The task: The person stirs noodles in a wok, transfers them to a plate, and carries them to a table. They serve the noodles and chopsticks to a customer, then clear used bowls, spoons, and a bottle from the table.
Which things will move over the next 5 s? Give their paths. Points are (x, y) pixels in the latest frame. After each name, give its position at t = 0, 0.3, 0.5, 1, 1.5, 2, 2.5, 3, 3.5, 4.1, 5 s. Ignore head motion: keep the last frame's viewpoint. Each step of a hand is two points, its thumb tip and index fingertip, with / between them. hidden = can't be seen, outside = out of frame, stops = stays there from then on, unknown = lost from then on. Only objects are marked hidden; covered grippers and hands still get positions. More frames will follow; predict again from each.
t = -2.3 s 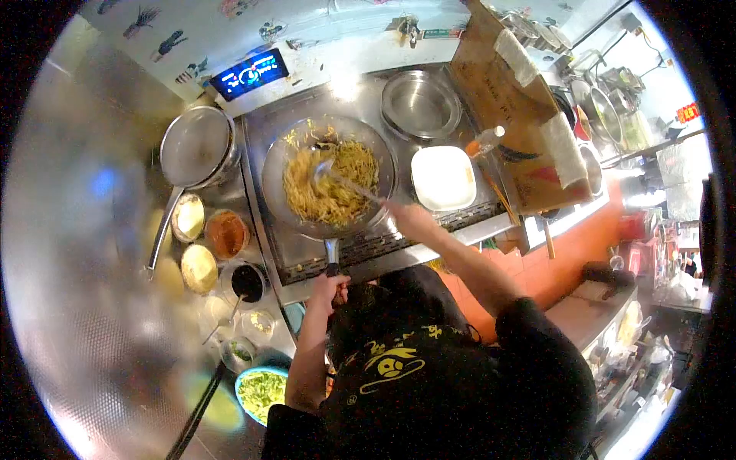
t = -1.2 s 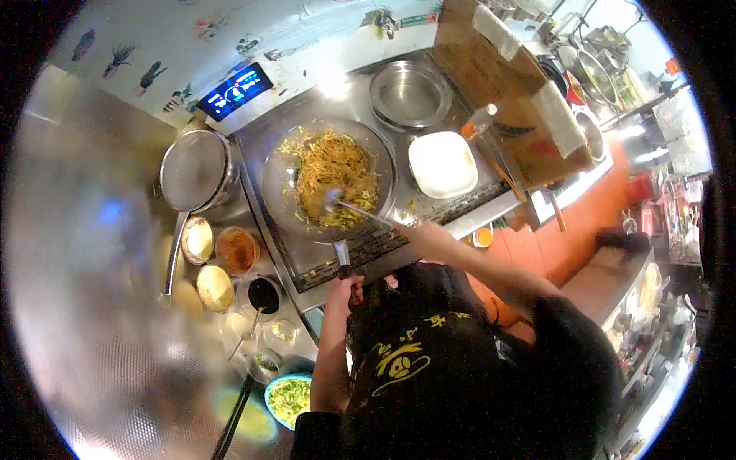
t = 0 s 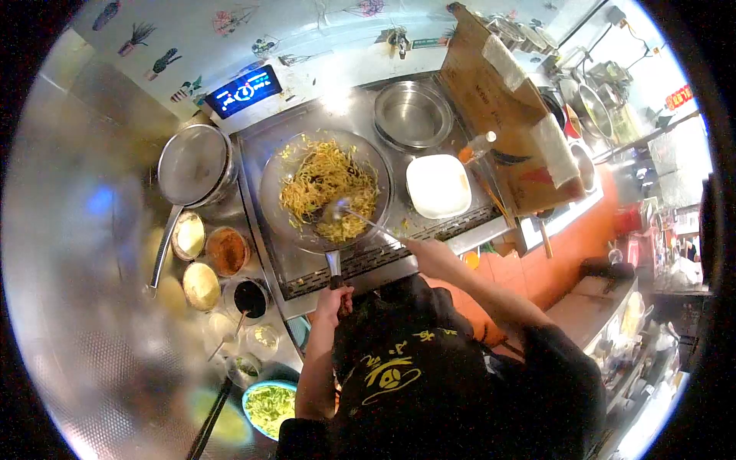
steel wok: (324, 191) (325, 189) (322, 192) (321, 190) (320, 192) (322, 191) (320, 192) (323, 194) (315, 190) (324, 218) (327, 196)
long metal ladle: (367, 222) (375, 215) (355, 187) (363, 177) (388, 200) (389, 191) (394, 207) (378, 233) (369, 219) (384, 242) (363, 232)
stir-fried noodles: (327, 187) (327, 188) (325, 188) (320, 188) (325, 188) (327, 189) (320, 191) (319, 184) (321, 203) stops
left hand: (350, 287)/(348, 291) (351, 286)/(347, 291) (349, 291)/(344, 296) (345, 287)/(344, 293) (345, 287)/(341, 294) (355, 287)/(351, 292) (355, 284)/(350, 289) (350, 286)/(348, 294) (345, 296)/(343, 305) (341, 329)/(340, 331) (345, 301)/(340, 307)
right hand: (418, 255)/(401, 235) (427, 256)/(407, 233) (406, 232)/(389, 208) (376, 204)/(370, 189) (459, 210)/(428, 203) (437, 217)/(427, 209) (446, 251)/(432, 237) (427, 263)/(415, 251) (428, 254)/(412, 239) (443, 274)/(429, 262) (409, 277)/(398, 260)

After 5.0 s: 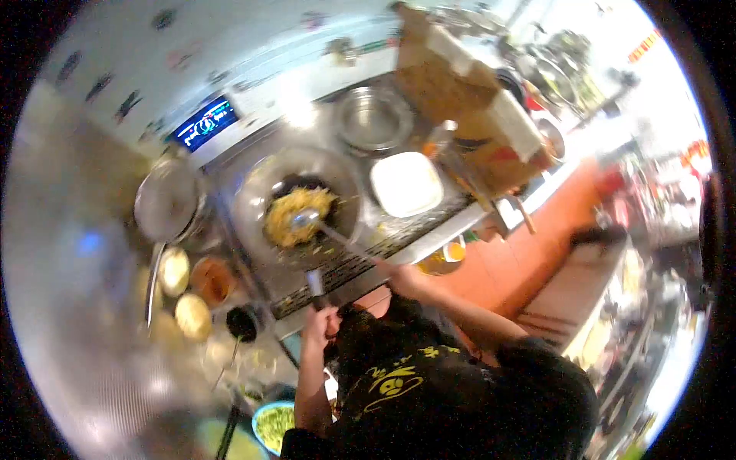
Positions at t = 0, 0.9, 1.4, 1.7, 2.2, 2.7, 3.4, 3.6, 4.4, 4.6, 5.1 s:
steel wok: (297, 208) (294, 203) (283, 213) (285, 213) (301, 197) (296, 196) (285, 209) stops
long metal ladle: (338, 238) (353, 230) (353, 230) (353, 230) (353, 230) (353, 230) (332, 239) (327, 233) (317, 210) (301, 220) (312, 211)
oil bottle with white cap: (438, 139) (380, 164) (382, 233) (386, 196) (441, 120) (428, 134) stops
left hand: (331, 308)/(327, 314) (354, 287)/(352, 296) (354, 283)/(354, 295) (353, 284)/(353, 294) (349, 285)/(348, 290) (349, 286)/(347, 288) (336, 293)/(334, 302) stops
right hand: (389, 274)/(375, 259) (400, 176)/(387, 147) (408, 230)/(409, 223) (404, 205)/(408, 188) (436, 129)/(446, 115) (428, 179)/(434, 167) (389, 280)/(372, 253) (378, 274)/(362, 247) (368, 237)/(349, 221) (353, 248)/(335, 233) (362, 233)/(346, 222)

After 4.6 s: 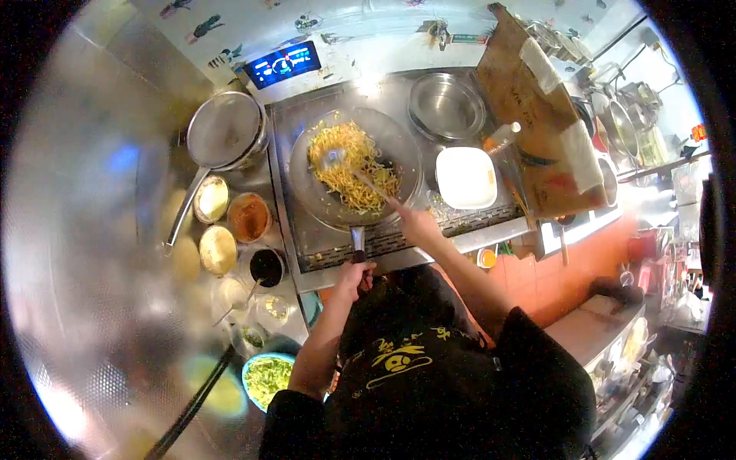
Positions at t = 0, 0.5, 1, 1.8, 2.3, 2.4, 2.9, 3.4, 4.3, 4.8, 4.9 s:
steel wok: (354, 168) (356, 167) (357, 167) (361, 168) (338, 176) (334, 193) (345, 175) (382, 158) (460, 150) (459, 139) (460, 135)
long metal ladle: (366, 181) (379, 176) (389, 200) (392, 211) (396, 202) (410, 225) (406, 228) (427, 204) (510, 172) (513, 190) (515, 194)
stir-fried noodles: (350, 167) (356, 168) (361, 174) (349, 164) (342, 156) (341, 160) (349, 181) (378, 165) (428, 160) (451, 168) (455, 169)
left hand: (373, 264)/(369, 270) (374, 263)/(369, 268) (372, 264)/(367, 269) (362, 268)/(353, 279) (346, 298)/(345, 292) (337, 320)/(331, 292) (347, 291)/(342, 295) (379, 271)/(372, 281) (457, 277)/(448, 271) (451, 262)/(443, 258) (453, 256)/(446, 252)
right hand: (410, 222)/(396, 202) (422, 210)/(409, 196) (453, 224)/(425, 207) (431, 240)/(420, 228) (451, 253)/(440, 236) (466, 270)/(455, 252) (467, 269)/(453, 252) (481, 253)/(472, 237) (541, 226)/(535, 208) (541, 243)/(538, 225) (541, 248)/(539, 229)

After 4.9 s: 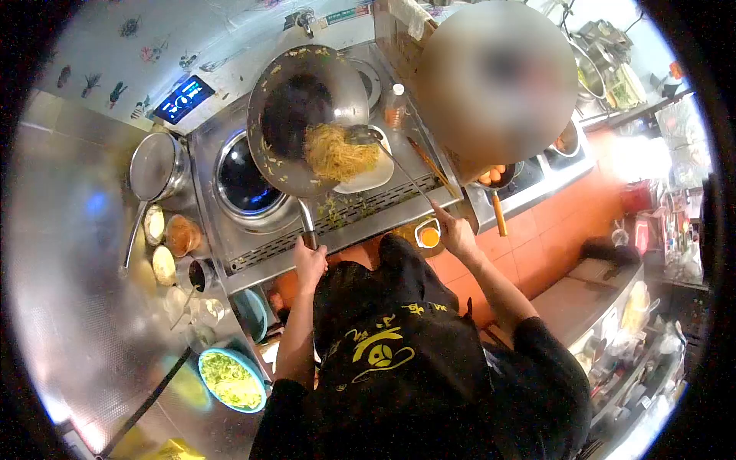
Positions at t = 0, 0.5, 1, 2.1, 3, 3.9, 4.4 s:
steel wok: (308, 121) (297, 105) (288, 106) (302, 108) (264, 120) (243, 155) (252, 171)
long metal ladle: (397, 166) (410, 178) (365, 184) (390, 169) (388, 174) (314, 178) (283, 195)
stir-fried noodles: (339, 153) (345, 146) (349, 146) (356, 161) stops
left hand: (323, 245)/(314, 242) (316, 229)/(307, 223) (312, 233)/(303, 228) (314, 242)/(303, 234) (295, 249)/(285, 245) (265, 254)/(260, 253) (261, 256)/(261, 262)
right hand: (442, 223)/(433, 201) (454, 240)/(449, 222) (421, 234)/(414, 213) (435, 224)/(427, 206) (434, 224)/(427, 206) (363, 239)/(351, 214) (321, 230)/(318, 212)

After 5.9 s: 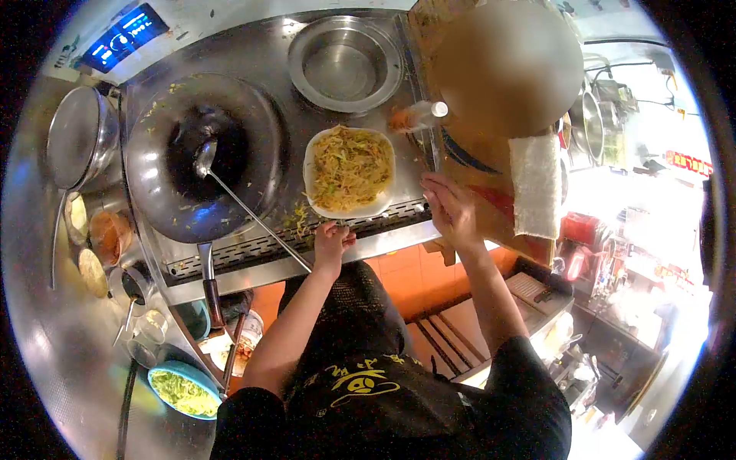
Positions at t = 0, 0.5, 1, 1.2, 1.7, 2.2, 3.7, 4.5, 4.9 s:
long wooden chopsticks: (429, 175) (426, 171) (396, 195) (412, 181) (415, 172) (414, 189) (386, 167) (366, 209) (373, 208)
left hand: (345, 226)/(338, 222) (337, 213)/(339, 210) (340, 214)/(337, 205) (338, 213)/(334, 204) (337, 213)/(337, 205) stops
right hand: (433, 192)/(429, 182) (437, 198)/(434, 182) (401, 218)/(399, 200) (425, 204)/(422, 186) (426, 190)/(424, 180) (425, 206)/(425, 198) (406, 187)/(402, 176) (382, 215)/(381, 210) (392, 216)/(392, 214)

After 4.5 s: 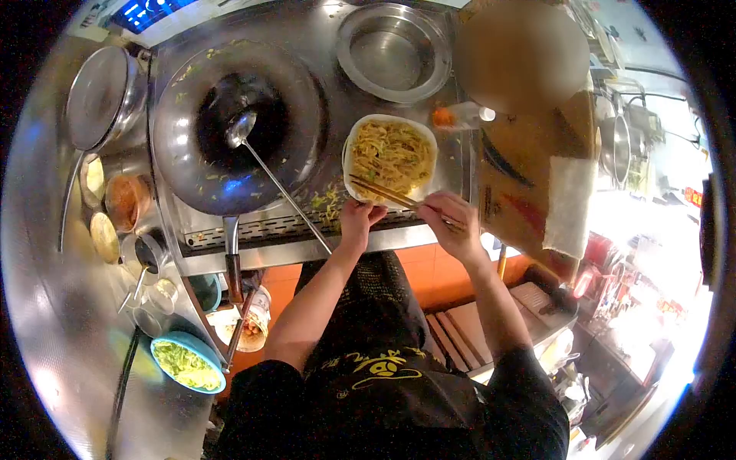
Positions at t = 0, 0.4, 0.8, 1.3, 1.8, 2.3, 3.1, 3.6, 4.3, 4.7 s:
stir-fried noodles: (390, 158) (391, 158) (392, 158) (392, 160) (392, 160) (392, 160) (392, 160) (395, 167) (518, 325) (572, 334)
white square plate: (390, 161) (389, 161) (390, 162) (390, 162) (390, 162) (390, 162) (390, 162) (394, 168) (516, 324) (571, 333)
long wooden chopsticks: (403, 200) (409, 201) (423, 204) (462, 232) (458, 223) (415, 224) (440, 180) (440, 180) hidden hidden
left hand: (370, 200)/(372, 197) (369, 198)/(372, 196) (356, 199)/(355, 197) (354, 143)/(347, 143) (334, 173)/(326, 170) (320, 209)/(318, 202) (303, 291)/(302, 290) (301, 363)/(304, 367) (376, 344)/(375, 347) (486, 307)/(483, 311)
right hand: (425, 211)/(425, 205) (434, 213)/(435, 211) (455, 215)/(455, 212) (502, 252)/(496, 251) (502, 246)/(498, 244) (454, 233)/(453, 232) (438, 211)/(442, 193) (421, 203)/(418, 191) (510, 347)/(512, 340) (559, 351)/(560, 347)

